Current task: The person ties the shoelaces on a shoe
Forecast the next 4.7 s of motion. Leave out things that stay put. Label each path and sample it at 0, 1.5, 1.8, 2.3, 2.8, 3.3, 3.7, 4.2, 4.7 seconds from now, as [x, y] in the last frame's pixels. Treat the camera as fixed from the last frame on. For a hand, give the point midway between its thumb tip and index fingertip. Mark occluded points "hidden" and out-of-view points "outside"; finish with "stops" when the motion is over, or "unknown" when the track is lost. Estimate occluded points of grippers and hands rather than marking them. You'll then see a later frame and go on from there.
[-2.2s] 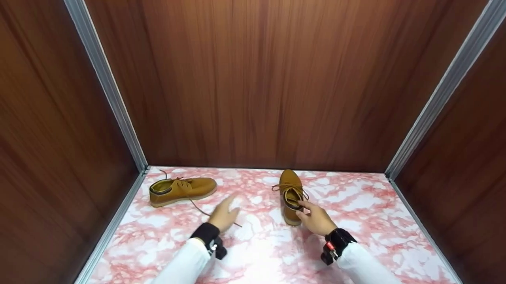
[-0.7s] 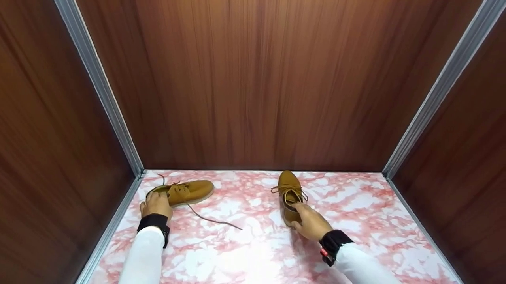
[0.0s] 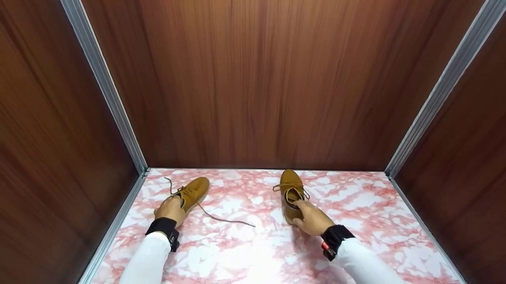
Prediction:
tan lace-up shoe: [187, 198] [223, 207] [239, 210] [249, 214] [255, 222] [259, 230] [260, 236] [264, 244] [266, 246]
brown shoelace: [188, 193] [223, 201] [237, 204] [247, 207] [253, 214] [259, 220] [261, 225] [263, 234] [265, 236]
left hand: [188, 202] [220, 210] [232, 213] [242, 218] [251, 233] [240, 219] [250, 230] [237, 224] [247, 238]
right hand: [297, 208] [259, 213] [262, 211] [265, 205] [270, 208] [274, 213] [273, 216] [275, 224] [277, 225]

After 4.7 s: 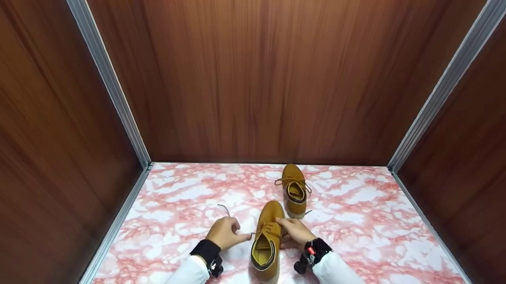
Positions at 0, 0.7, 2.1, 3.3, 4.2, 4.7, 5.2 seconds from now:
brown shoelace: [266, 229] [269, 230] [269, 229] [269, 229] [276, 229] [280, 230] [275, 227]
left hand: [248, 231] [246, 227] [262, 229] [258, 207] [284, 214] [290, 229] [276, 207]
right hand: [279, 218] [288, 223] [304, 229] [316, 213] [308, 202] stops

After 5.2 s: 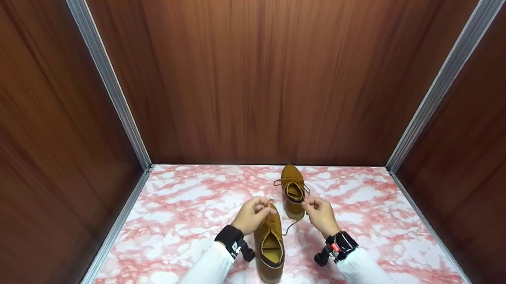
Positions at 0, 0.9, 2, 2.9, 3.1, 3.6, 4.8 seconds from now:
left hand: [275, 207] [275, 217] [284, 226] [277, 224] [276, 222] [276, 219] [272, 213]
right hand: [307, 202] [307, 202] [280, 182] [290, 232] [289, 234] [289, 233] [303, 225]

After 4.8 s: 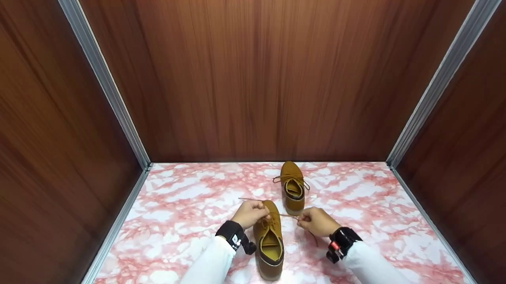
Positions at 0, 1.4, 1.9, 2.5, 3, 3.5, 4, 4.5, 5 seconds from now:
right hand: [303, 222] [291, 203] [283, 214] [276, 220] [287, 218] [288, 214] [275, 210] [276, 216] [286, 212]

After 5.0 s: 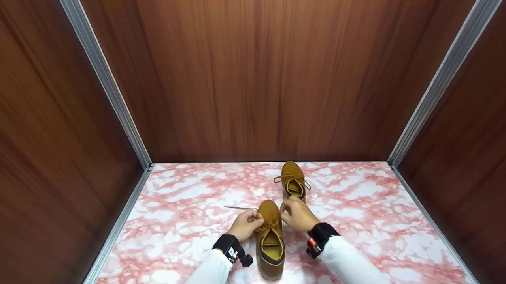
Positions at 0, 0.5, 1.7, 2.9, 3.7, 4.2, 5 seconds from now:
left hand: [267, 218] [267, 217] [264, 205] [260, 201] [256, 204] [257, 205] [257, 212]
right hand: [287, 212] [292, 199] [290, 195] [299, 192] [300, 196] [300, 196] [301, 208]

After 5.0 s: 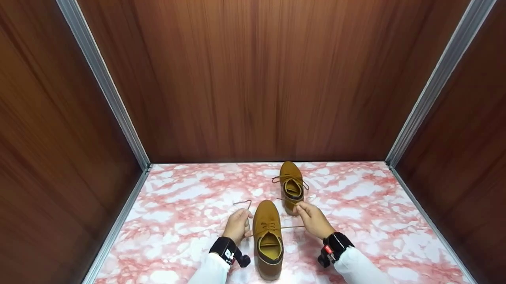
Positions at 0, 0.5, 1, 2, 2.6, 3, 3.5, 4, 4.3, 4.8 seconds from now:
left hand: [255, 212] [252, 214] [253, 214] [255, 211] [256, 222] stops
right hand: [299, 207] [299, 211] [299, 211] [297, 208] [298, 205] [296, 202] [289, 194] [266, 194] [278, 197] [272, 202]

